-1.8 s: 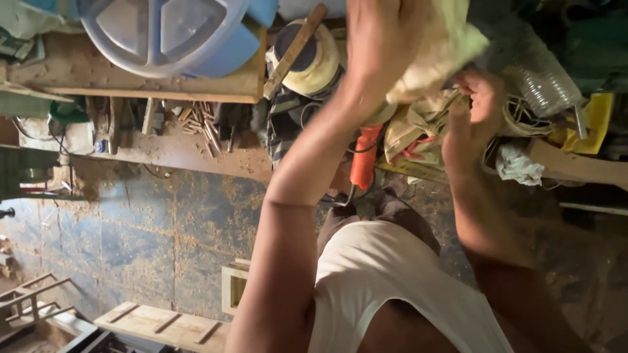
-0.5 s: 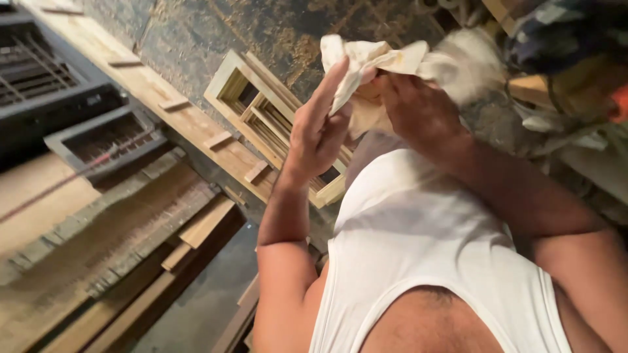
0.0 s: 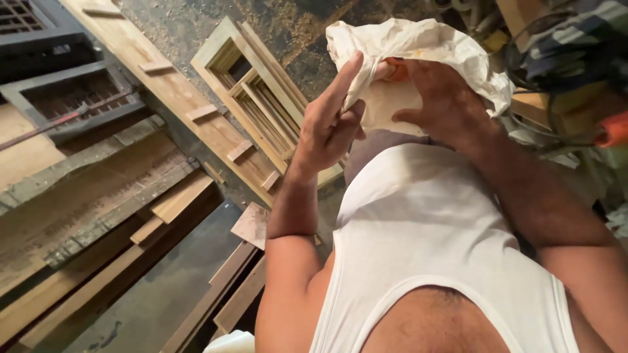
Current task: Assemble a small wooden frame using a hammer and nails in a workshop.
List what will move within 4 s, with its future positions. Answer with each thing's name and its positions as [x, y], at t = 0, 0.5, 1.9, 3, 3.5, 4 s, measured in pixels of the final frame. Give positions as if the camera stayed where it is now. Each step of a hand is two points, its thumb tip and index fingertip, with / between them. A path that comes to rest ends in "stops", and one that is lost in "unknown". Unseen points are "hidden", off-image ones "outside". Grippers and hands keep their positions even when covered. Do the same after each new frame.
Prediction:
large cream plastic bag: [412, 64] [466, 86] [552, 121] outside outside [490, 54]
left hand: [347, 110]/[353, 58] [415, 116]/[444, 64] [430, 140]/[470, 102] [382, 70]/[387, 33] [466, 100]/[459, 28] [465, 118]/[480, 44]
right hand: [394, 119]/[397, 60] [421, 99]/[423, 83] [581, 135]/[597, 97] [454, 85]/[445, 57] [464, 80]/[468, 28] [489, 84]/[479, 44]

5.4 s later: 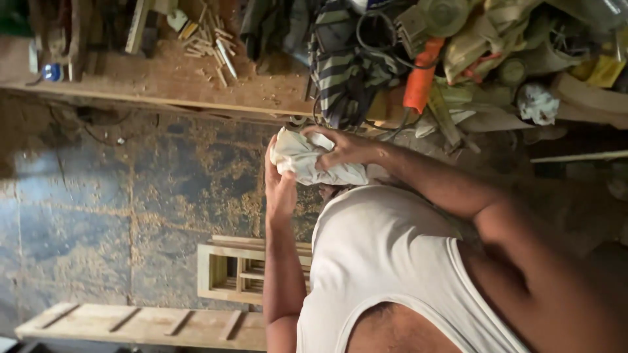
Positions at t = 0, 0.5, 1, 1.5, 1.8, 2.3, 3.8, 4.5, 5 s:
large cream plastic bag: [312, 159] [339, 159] [405, 190] [559, 221] outside outside hidden hidden hidden
left hand: [293, 170]/[278, 137] [319, 164]/[322, 149] [407, 195]/[407, 180] [549, 226]/[548, 210] [626, 244]/[625, 229] outside outside outside outside
right hand: [321, 171]/[304, 145] [344, 175]/[337, 133] [407, 211]/[411, 171] [563, 238]/[580, 210] [623, 264]/outside outside outside outside outside

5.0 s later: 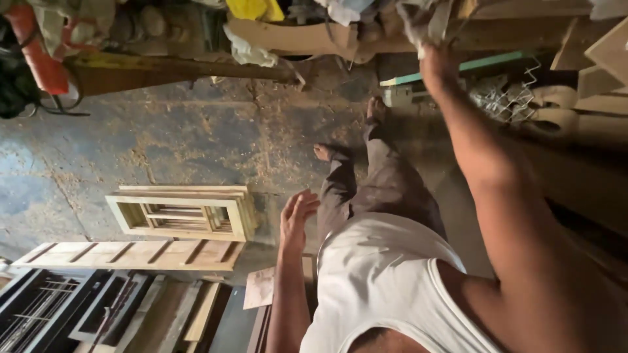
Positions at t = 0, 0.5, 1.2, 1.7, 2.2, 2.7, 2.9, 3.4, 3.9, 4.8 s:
crumpled grey-white plastic bag: [424, 22] [433, 7] [429, 22] [427, 31] [431, 41] [431, 41] [431, 41] [415, 39] [420, 12] [438, 14]
small beige plastic packet: hidden hidden hidden hidden [442, 36] [359, 122] [356, 134] hidden hidden hidden
left hand: [301, 197]/[308, 190] [315, 183]/[321, 178] [318, 190]/[323, 186] [324, 189]/[328, 184] [346, 165]/[349, 159] [356, 136]/[356, 135] [353, 141]/[355, 138] [339, 150]/[342, 144] [327, 156]/[331, 154] [266, 143]/[273, 138]
right hand: [426, 56]/[429, 47] [412, 46]/[424, 43] unknown

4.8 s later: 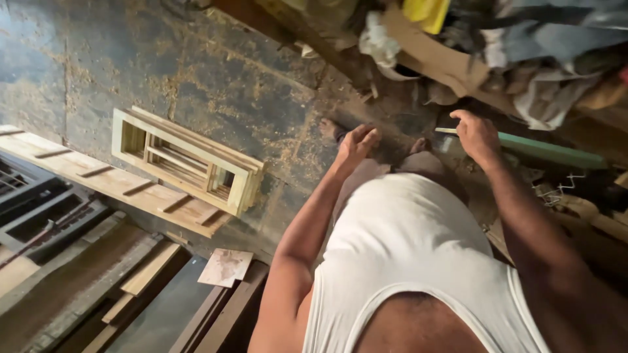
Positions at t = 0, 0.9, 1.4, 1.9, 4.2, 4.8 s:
left hand: [374, 132]/[377, 130] [203, 137]/[211, 134] [130, 101]/[143, 101] [91, 62]/[106, 62] outside outside
right hand: [457, 122]/[452, 113] [322, 95]/[325, 90] [299, 94]/[306, 94] [209, 66]/[215, 64] outside outside

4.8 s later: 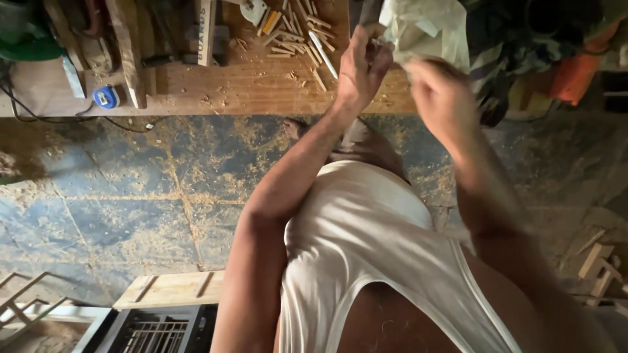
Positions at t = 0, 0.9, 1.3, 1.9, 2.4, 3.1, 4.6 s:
white plastic bag of nails: [424, 29] [408, 51] [350, 83] [283, 87] [259, 93] [274, 100] [251, 105]
small clear plastic bag: hidden hidden [381, 74] [329, 68] [328, 68] [337, 72] [321, 73]
left hand: [386, 48]/[380, 31] [390, 57]/[400, 38] [330, 85]/[340, 68] [249, 97]/[249, 83] [318, 94]/[306, 71] [324, 79]/[320, 73] [284, 80]/[282, 82]
right hand: [424, 71]/[419, 60] [435, 53]/[430, 56] [394, 80]/[400, 81] [349, 67]/[355, 62] [352, 79]/[343, 73] [349, 68]/[354, 68] [334, 84]/[321, 65]

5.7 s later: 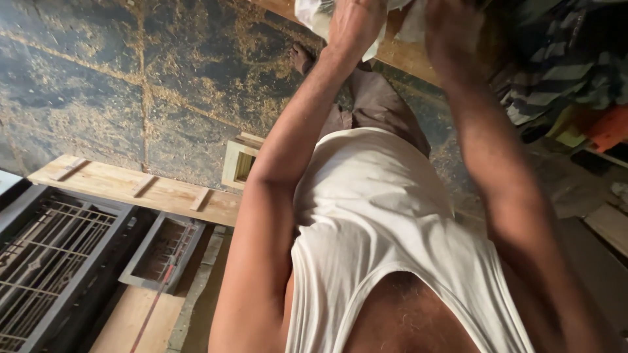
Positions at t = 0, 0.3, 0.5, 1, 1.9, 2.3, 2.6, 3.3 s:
white plastic bag of nails: [324, 18] [335, 18] [344, 18] [346, 17] [348, 22] [343, 25] [350, 21] [357, 19]
small clear plastic bag: [410, 15] [428, 22] [445, 20] [474, 22] [449, 38] [425, 26] [480, 30] [478, 41]
right hand: [438, 5]/[437, 8] [445, 28]/[450, 21] [465, 22]/[465, 20] [482, 27]/[483, 22] [414, 29]/[417, 25] [425, 33]/[426, 29] [477, 23]/[469, 20] [485, 38]/[477, 35]

